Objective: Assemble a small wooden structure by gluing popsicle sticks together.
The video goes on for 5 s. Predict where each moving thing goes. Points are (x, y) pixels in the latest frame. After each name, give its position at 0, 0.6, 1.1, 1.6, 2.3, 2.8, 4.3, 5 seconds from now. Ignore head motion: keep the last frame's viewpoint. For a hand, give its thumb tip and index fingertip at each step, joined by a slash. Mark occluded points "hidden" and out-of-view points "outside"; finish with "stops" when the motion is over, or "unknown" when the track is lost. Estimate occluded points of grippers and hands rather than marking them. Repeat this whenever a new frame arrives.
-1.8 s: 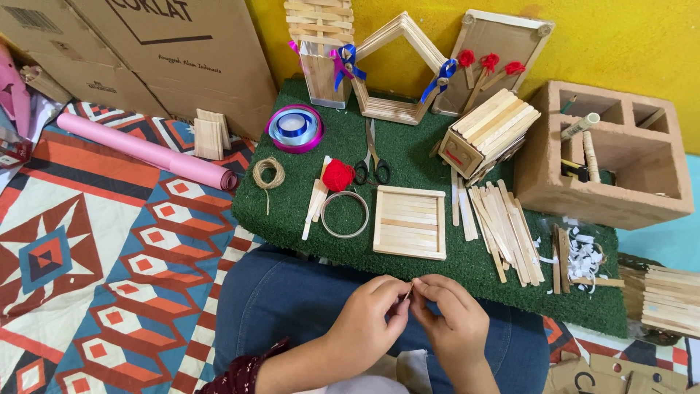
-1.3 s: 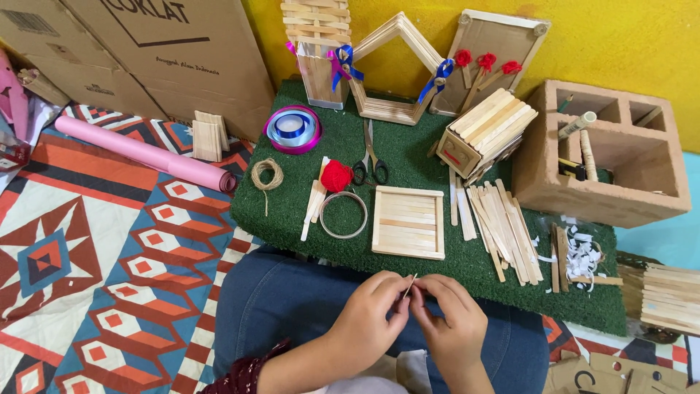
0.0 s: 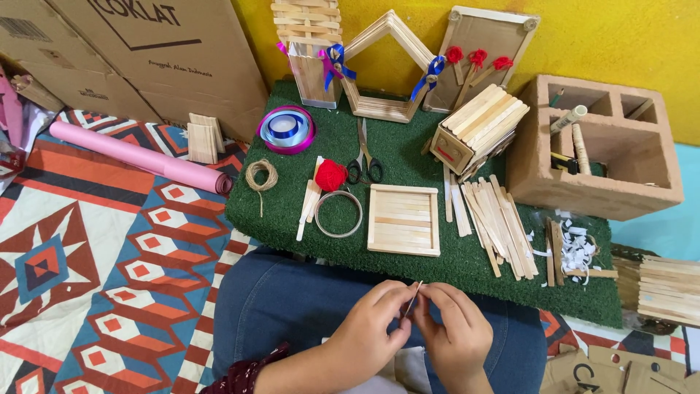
wooden popsicle stick: (412, 300) (416, 305) (384, 293) (385, 280) (384, 266) (391, 279) (379, 277) (391, 293)
left hand: (407, 316)/(420, 292) (411, 320)/(422, 298) (391, 294)/(393, 272) (390, 277)/(384, 263) (408, 278)/(411, 280) (409, 282)/(414, 282) (404, 283)/(407, 285) (414, 290)/(416, 296)
right hand: (422, 294)/(422, 290) (461, 288)/(452, 290) (547, 256)/(548, 260) (523, 279)/(516, 267) (432, 289)/(429, 285) (416, 289)/(418, 282) (413, 291)/(413, 287) (433, 294)/(433, 298)

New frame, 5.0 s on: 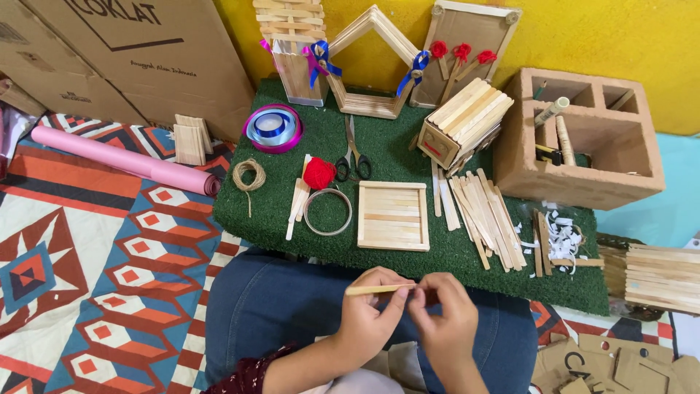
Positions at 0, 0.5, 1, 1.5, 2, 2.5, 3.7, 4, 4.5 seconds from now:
wooden popsicle stick: (381, 289) (361, 236) (392, 253) (400, 249) (393, 243) stops
left hand: (403, 285)/(405, 291) (354, 254)/(357, 256) (358, 251)/(367, 245) (373, 243)/(378, 242) (363, 249)/(359, 231) (359, 244)/(361, 240) stops
right hand: (423, 288)/(423, 292) (563, 249)/(568, 255) (548, 250)/(550, 243) (431, 263)/(431, 254) (427, 252)/(423, 245) stops

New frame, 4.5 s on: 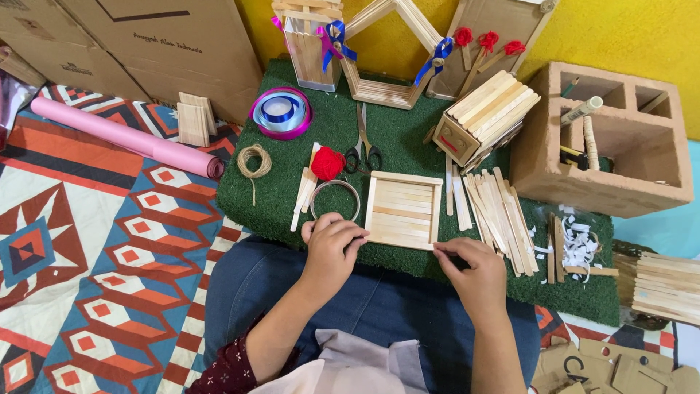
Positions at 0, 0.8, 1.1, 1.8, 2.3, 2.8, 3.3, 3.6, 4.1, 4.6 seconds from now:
wooden popsicle stick: (400, 243) (404, 241) (404, 239) (405, 236) (410, 229) (406, 240) stops
wooden popsicle stick: hidden hidden hidden hidden hidden hidden (306, 176) (300, 172) (285, 176) (265, 181)
left hand: (366, 239)/(367, 235) (367, 230)/(370, 232) (373, 237)/(376, 228) (378, 236)/(379, 228) (383, 227)/(381, 219) (374, 243)/(378, 226) (294, 203)/(293, 203) (286, 200)/(284, 191) (274, 203)/(258, 181) (268, 203)/(271, 192)
right hand: (438, 251)/(434, 246) (442, 246)/(440, 240) (440, 250)/(438, 238) (440, 244)/(440, 235) (447, 233)/(446, 226) (437, 249)/(437, 240) (459, 263)/(455, 255) (462, 269)/(458, 261) (457, 272)/(452, 265) (459, 277)/(454, 270)

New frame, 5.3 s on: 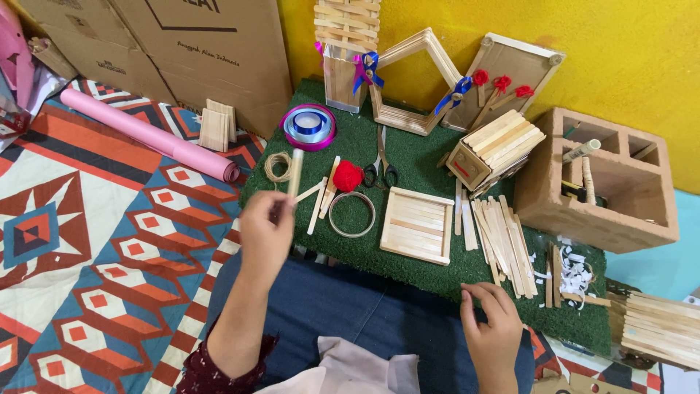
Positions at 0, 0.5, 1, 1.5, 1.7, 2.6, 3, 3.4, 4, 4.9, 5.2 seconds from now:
wooden popsicle stick: (294, 181) (418, 284) (420, 282) (424, 279) (424, 278) (422, 281) (416, 277) (426, 279) (427, 282) (383, 261) (385, 279)
left hand: (294, 205)/(297, 206) (400, 304)/(406, 302) (417, 291)/(418, 297) (416, 293)/(421, 295) (415, 293)/(420, 298) (410, 296)/(426, 283) (411, 290)/(423, 275) (409, 305)/(421, 273) (409, 309)/(422, 278) (387, 268)/(394, 257) (392, 264)/(401, 260)
right hand: (467, 293)/(462, 288) (440, 271)/(436, 261) (435, 276)/(431, 266) (431, 277)/(430, 273) (428, 279)/(430, 273) (427, 280)/(430, 274) (438, 281)/(437, 275) (432, 278)/(430, 282) (435, 284)/(431, 287) (588, 289)/(586, 293) (566, 288)/(566, 279)

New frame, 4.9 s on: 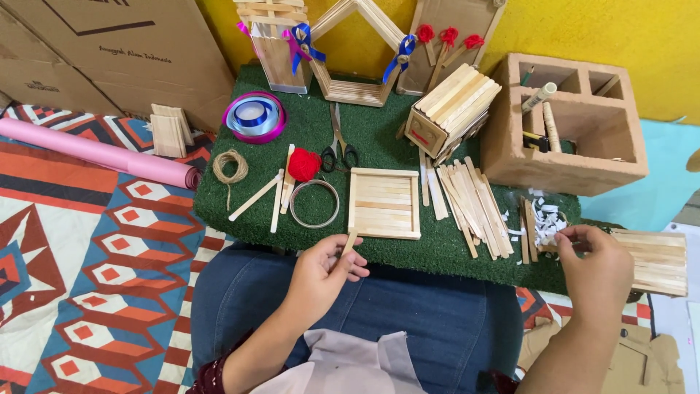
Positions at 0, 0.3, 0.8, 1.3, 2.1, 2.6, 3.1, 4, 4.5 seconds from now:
wooden popsicle stick: (348, 247) (352, 266) (381, 256) (366, 261) (370, 262) (369, 259) (370, 262) (368, 294) (364, 291)
left hand: (353, 254)/(360, 242) (358, 250)/(366, 244) (389, 265)/(391, 258) (391, 273)/(391, 273) (388, 272)/(389, 272) (386, 272)/(387, 273) (387, 272)/(387, 274) (387, 284)/(385, 289) (386, 283)/(382, 294)
right hand: (563, 238)/(561, 242) (539, 241)/(538, 233) (399, 286)/(402, 273) (404, 281)/(402, 271) (394, 282)/(398, 273) (394, 283)/(397, 274) (391, 282)/(397, 271) (398, 280)/(403, 271) (398, 282)/(400, 276)

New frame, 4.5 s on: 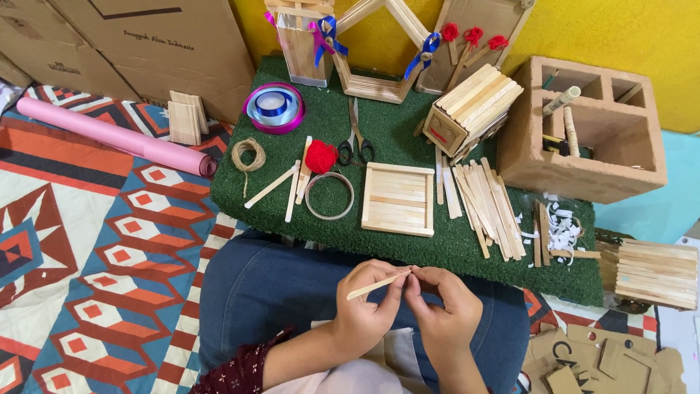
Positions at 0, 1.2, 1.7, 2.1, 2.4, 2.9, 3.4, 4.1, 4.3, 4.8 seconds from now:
wooden popsicle stick: (378, 285) (383, 265) (381, 260) (381, 259) (379, 257) (383, 262) (375, 268) (384, 298) (385, 296) (369, 278)
left hand: (402, 277)/(396, 287) (398, 269)/(397, 275) (396, 271)/(395, 272) (394, 270)/(395, 273) (393, 268)/(391, 274) (393, 271)/(394, 275) (397, 269)/(398, 274) (400, 288)/(398, 289) (400, 287)/(397, 289) (394, 272)/(399, 273)
right hand: (411, 278)/(413, 272) (402, 282)/(408, 271) (406, 283)/(408, 276) (402, 282)/(407, 275) (403, 281)/(406, 275) (396, 283)/(404, 272) (412, 279)/(411, 278) stops

